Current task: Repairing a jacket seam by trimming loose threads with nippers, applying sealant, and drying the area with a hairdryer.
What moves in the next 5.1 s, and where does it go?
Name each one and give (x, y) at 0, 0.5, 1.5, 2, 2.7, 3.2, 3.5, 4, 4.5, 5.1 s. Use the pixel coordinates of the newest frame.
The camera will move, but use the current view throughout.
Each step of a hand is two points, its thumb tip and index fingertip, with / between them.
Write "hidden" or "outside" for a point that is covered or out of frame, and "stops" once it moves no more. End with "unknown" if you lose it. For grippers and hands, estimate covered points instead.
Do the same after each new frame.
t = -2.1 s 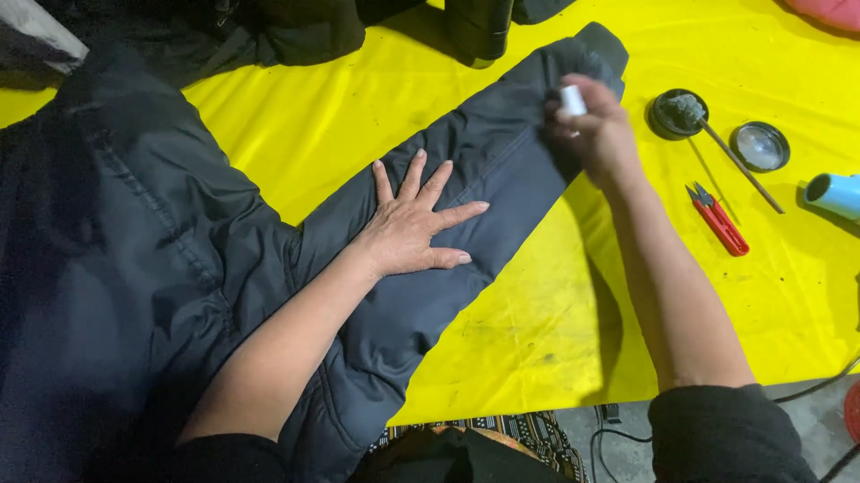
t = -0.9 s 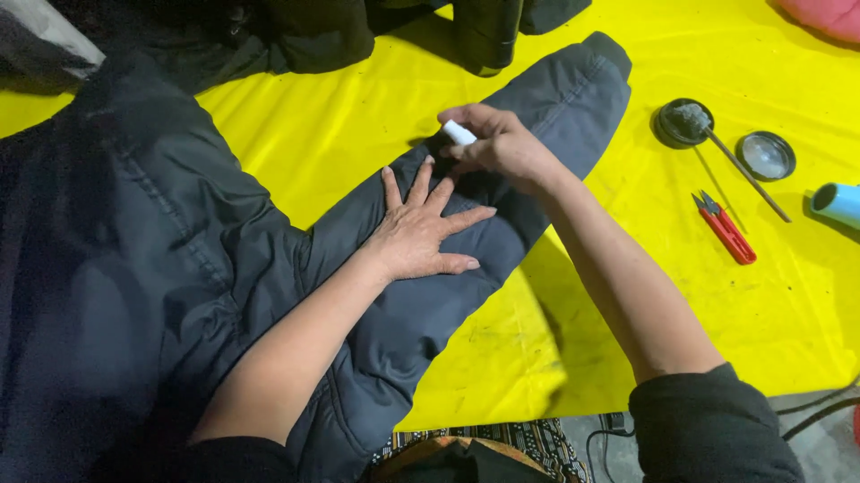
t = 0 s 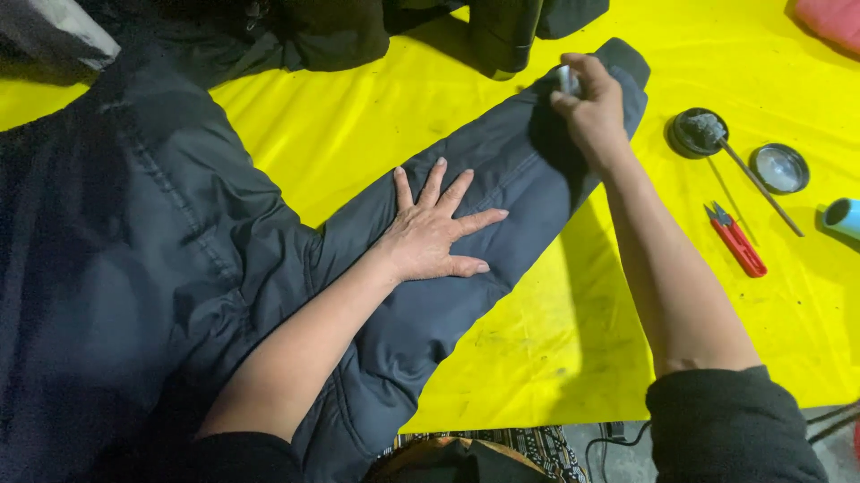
small clear spray bottle with white top: (568, 83) (513, 106) (534, 172) (593, 181) (660, 191) stops
light blue hairdryer: (847, 219) (847, 219) (847, 219) (847, 219) (847, 219) (847, 219) (847, 219) (847, 219) (847, 219) outside
right hand: (553, 95)/(558, 62) (505, 122)/(492, 92) (525, 191)/(518, 146) (642, 168)/(646, 139) (544, 146)/(554, 112) (527, 121)/(544, 86) (526, 104)/(550, 66) (503, 180)/(505, 144) outside outside

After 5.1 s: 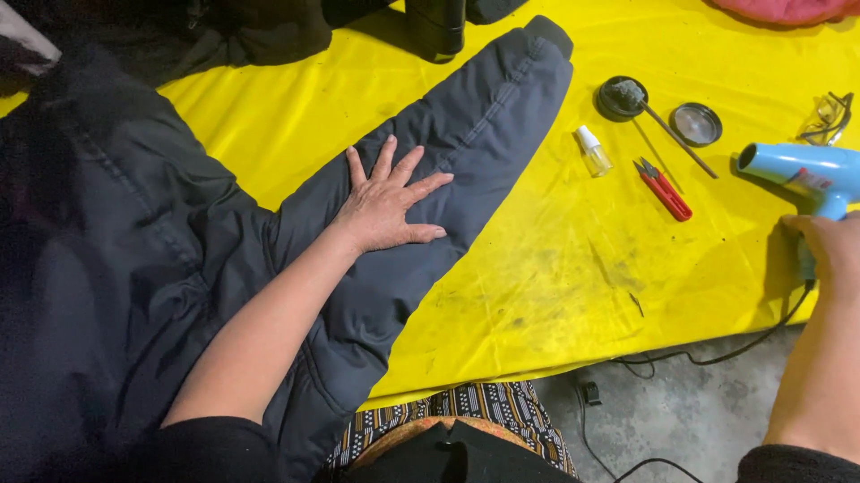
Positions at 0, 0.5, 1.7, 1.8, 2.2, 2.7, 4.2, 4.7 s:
light blue hairdryer: (820, 174) (824, 112) (695, 20) (657, 27) (705, 40) (687, 64) (772, 157) (772, 157)
dark navy padded jacket: (211, 263) (211, 263) (211, 263) (211, 263) (211, 263) (211, 263) (221, 264) (181, 270)
left hand: (443, 230)/(449, 176) (445, 231)/(451, 176) (522, 155)/(491, 98) (533, 174)/(533, 121) (491, 183)/(473, 117) (492, 216)/(495, 155) (379, 326)/(429, 282) (311, 340)/(364, 309)
right hand: (783, 214)/(841, 218) (784, 182)/(801, 173) (680, 115)/(719, 88) (640, 124)/(687, 89) (681, 121)/(729, 102) (667, 153)/(711, 122) (731, 114)/(791, 85) (490, 126)/(496, 89)

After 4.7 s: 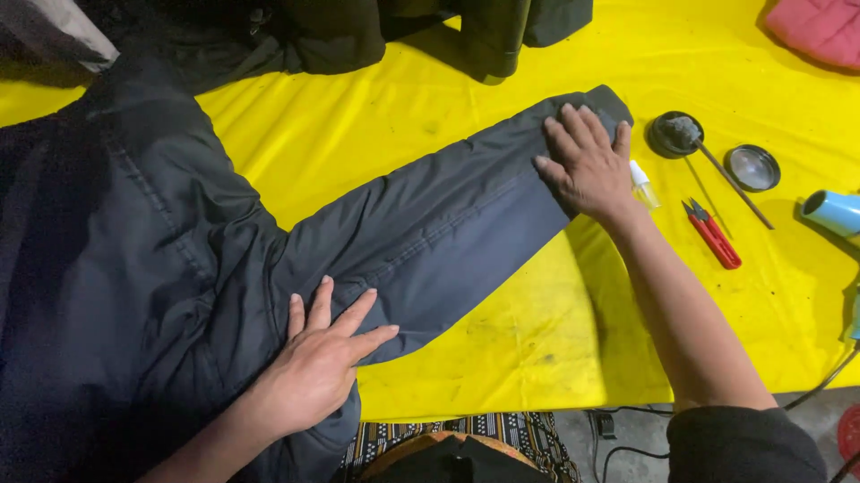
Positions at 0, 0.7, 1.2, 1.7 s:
left hand: (340, 356)/(394, 330) (350, 359)/(397, 327) (356, 359)/(403, 326) (354, 369)/(383, 304)
right hand: (537, 156)/(546, 118) (462, 158)/(467, 109) (506, 169)/(510, 137) (414, 283)/(403, 239)

